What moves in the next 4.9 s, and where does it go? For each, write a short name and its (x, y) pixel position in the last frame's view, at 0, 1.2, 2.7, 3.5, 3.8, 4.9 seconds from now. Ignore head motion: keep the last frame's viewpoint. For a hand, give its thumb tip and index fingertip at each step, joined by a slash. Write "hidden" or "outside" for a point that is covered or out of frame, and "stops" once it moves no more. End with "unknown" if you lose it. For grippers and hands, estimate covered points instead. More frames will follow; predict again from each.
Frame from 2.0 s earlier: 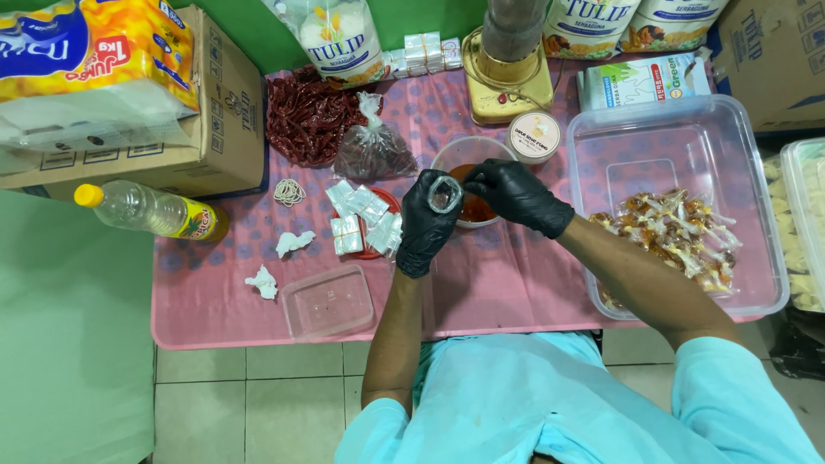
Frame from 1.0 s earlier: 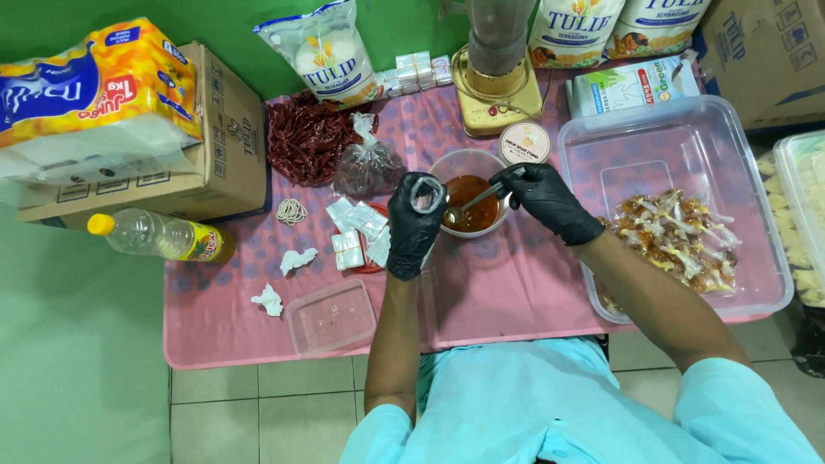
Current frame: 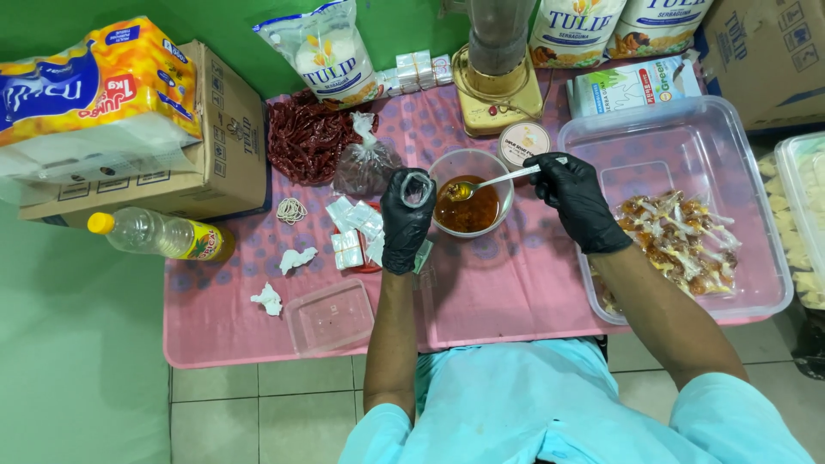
metal spoon: (503, 178) (503, 160) (510, 173) (465, 187) (475, 186) (483, 171)
small clear plastic sauce bag: (415, 191) (453, 180) (431, 185) (420, 190) (411, 191) (433, 188)
left hand: (436, 183)/(423, 177) (469, 182)/(455, 167) (451, 176)/(435, 168) (441, 179)/(426, 173) (433, 178)/(418, 173) (453, 179)/(438, 171)
right hand: (542, 158)/(530, 161) (536, 131)/(523, 137) (540, 153)/(531, 158) (467, 169)/(464, 176) (496, 161)/(493, 171) (496, 157)/(491, 154)

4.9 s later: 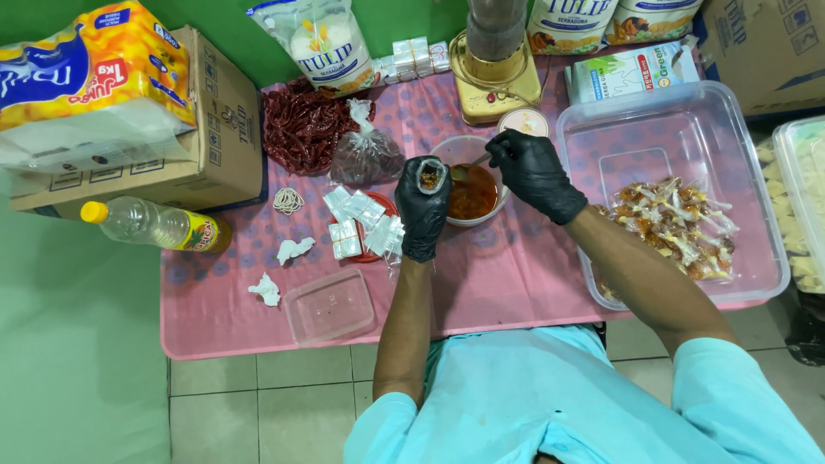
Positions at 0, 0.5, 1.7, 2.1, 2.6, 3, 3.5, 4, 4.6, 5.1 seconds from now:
metal spoon: (481, 160) (465, 175) (509, 148) (493, 153) (473, 188) (480, 184) (517, 148) (497, 178) hidden hidden
small clear plastic sauce bag: (431, 177) (423, 178) (428, 177) (441, 177) (435, 175) (436, 176) (430, 177) (430, 180) (458, 179) (464, 191)
left hand: (450, 167)/(435, 160) (441, 166)/(427, 160) (445, 168)/(432, 160) (458, 172)/(443, 162) (454, 170)/(438, 161) (457, 168)/(442, 160) (452, 168)/(438, 161) (452, 171)/(437, 164) (482, 178)/(467, 160) (489, 183)/(473, 149)
right hand: (493, 145)/(489, 143) (475, 156)/(468, 160) (550, 125)/(544, 126) (518, 134)/(512, 133) (511, 203)/(494, 188) (516, 193)/(504, 181) (567, 139)/(555, 138) (505, 167)/(501, 160) (471, 158)/(461, 148) (451, 179)/(455, 176)

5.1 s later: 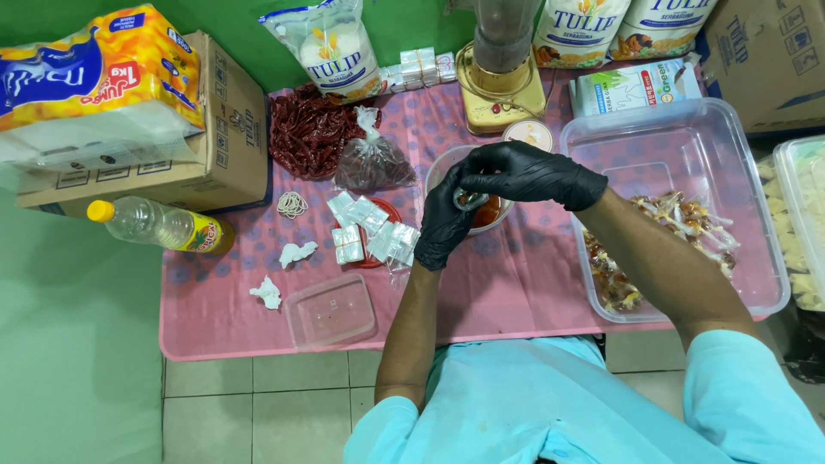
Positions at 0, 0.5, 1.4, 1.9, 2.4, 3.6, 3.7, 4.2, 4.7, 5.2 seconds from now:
small clear plastic sauce bag: (469, 197) (470, 199) (469, 179) (473, 192) (468, 191) (464, 188) (460, 187) (460, 191) (463, 182) (480, 187)
left hand: (493, 191)/(478, 157) (490, 192)/(485, 179) (476, 185)/(469, 165) (467, 190)/(467, 181) (453, 178)/(448, 181) (450, 175)/(444, 169) (445, 172)/(440, 166) (445, 177)/(440, 167) (469, 187)/(468, 172) (487, 189)/(485, 189)
right hand: (457, 185)/(460, 183) (465, 176)/(464, 181) (481, 151)/(476, 157) (475, 159)/(472, 163) (475, 163)/(474, 170) (476, 159)/(474, 166) (473, 160)/(470, 161) (465, 170)/(471, 160) (474, 160)/(471, 146) (482, 168)/(478, 155)

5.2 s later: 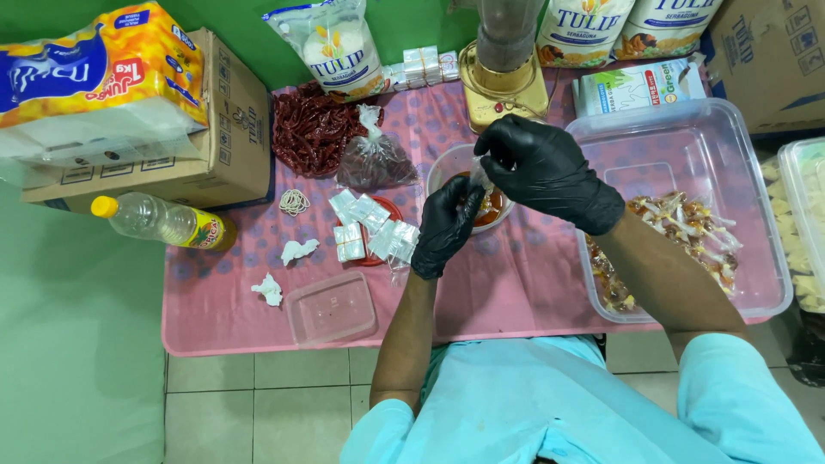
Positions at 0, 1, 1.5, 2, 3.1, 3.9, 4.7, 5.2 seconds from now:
right hand: (482, 165)/(479, 152) (484, 140)/(486, 130) (486, 167)/(488, 120) (506, 152)/(506, 119) (495, 164)/(496, 165) (512, 150)/(512, 146) (469, 155)/(473, 152) (466, 180)/(467, 154)

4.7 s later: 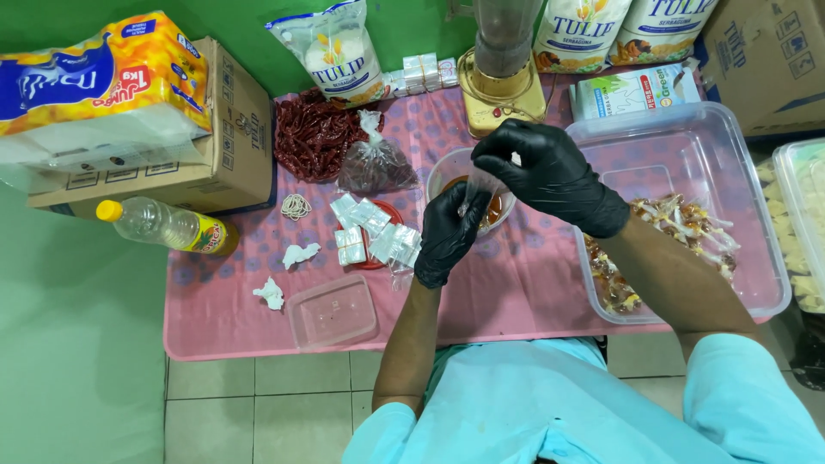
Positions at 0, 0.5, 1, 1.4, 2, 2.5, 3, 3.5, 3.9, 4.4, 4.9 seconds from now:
small clear plastic sauce bag: (480, 188) (475, 186) (475, 190) (468, 170) (485, 185) (472, 171) (476, 175) (480, 178) (480, 181) (481, 185) (485, 195)
left hand: (489, 192)/(485, 194) (479, 190)/(482, 190) (470, 190)/(471, 183) (485, 179)/(488, 183) (491, 204)/(503, 186) (460, 193)/(475, 204) (489, 191)/(484, 177) (490, 195)/(488, 180) (487, 200)/(484, 182) (493, 205)/(488, 182) (484, 201)/(471, 171)
right hand: (469, 157)/(473, 154) (466, 181)/(467, 156) (470, 156)/(480, 158) (461, 164)/(469, 163) (472, 177)/(478, 181) (480, 165)/(472, 147) (468, 169)/(477, 175) (474, 152)/(481, 162) (469, 166)/(474, 173) (474, 161)/(480, 168) (479, 175)/(483, 194)

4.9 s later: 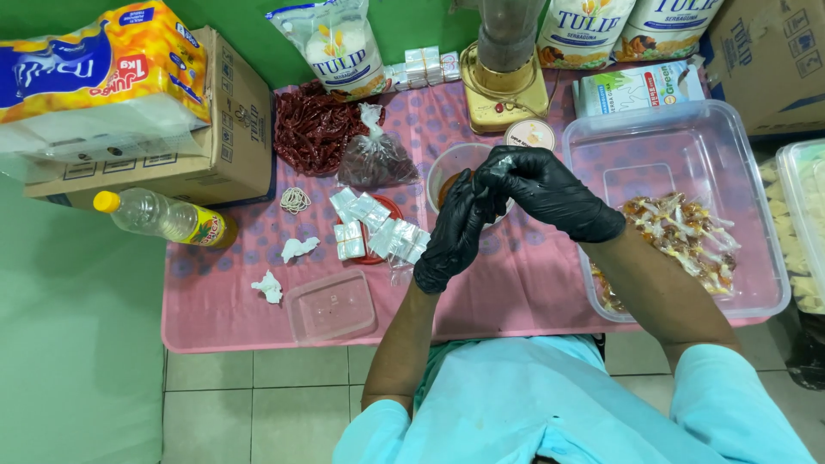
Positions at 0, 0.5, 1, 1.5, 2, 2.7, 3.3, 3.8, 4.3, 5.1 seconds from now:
small clear plastic sauce bag: (488, 192) (493, 203) (498, 206) (499, 204) (502, 200) (489, 200) (487, 198) (483, 184) (472, 214) (489, 183)
crumpled white tissue: (299, 247) (299, 247) (290, 248) (269, 259) (266, 270) (262, 288) (279, 274) stops
left hand: (486, 198)/(474, 167) (298, 243)/(274, 234) (289, 248)/(283, 245) (272, 257)/(265, 250) (266, 249)/(279, 265) (292, 249)/(269, 230) (477, 202)/(484, 192) (490, 198)/(481, 187) (471, 206)/(479, 200) (470, 195)/(477, 207)
right hand: (482, 171)/(485, 191) (502, 171)/(506, 193) (503, 176)/(506, 202) (505, 169)/(505, 192) (508, 165)/(508, 187) (492, 168)/(492, 187) (479, 176)/(479, 193) (478, 175)/(480, 188) (479, 191)/(459, 184) (490, 182)/(483, 165)

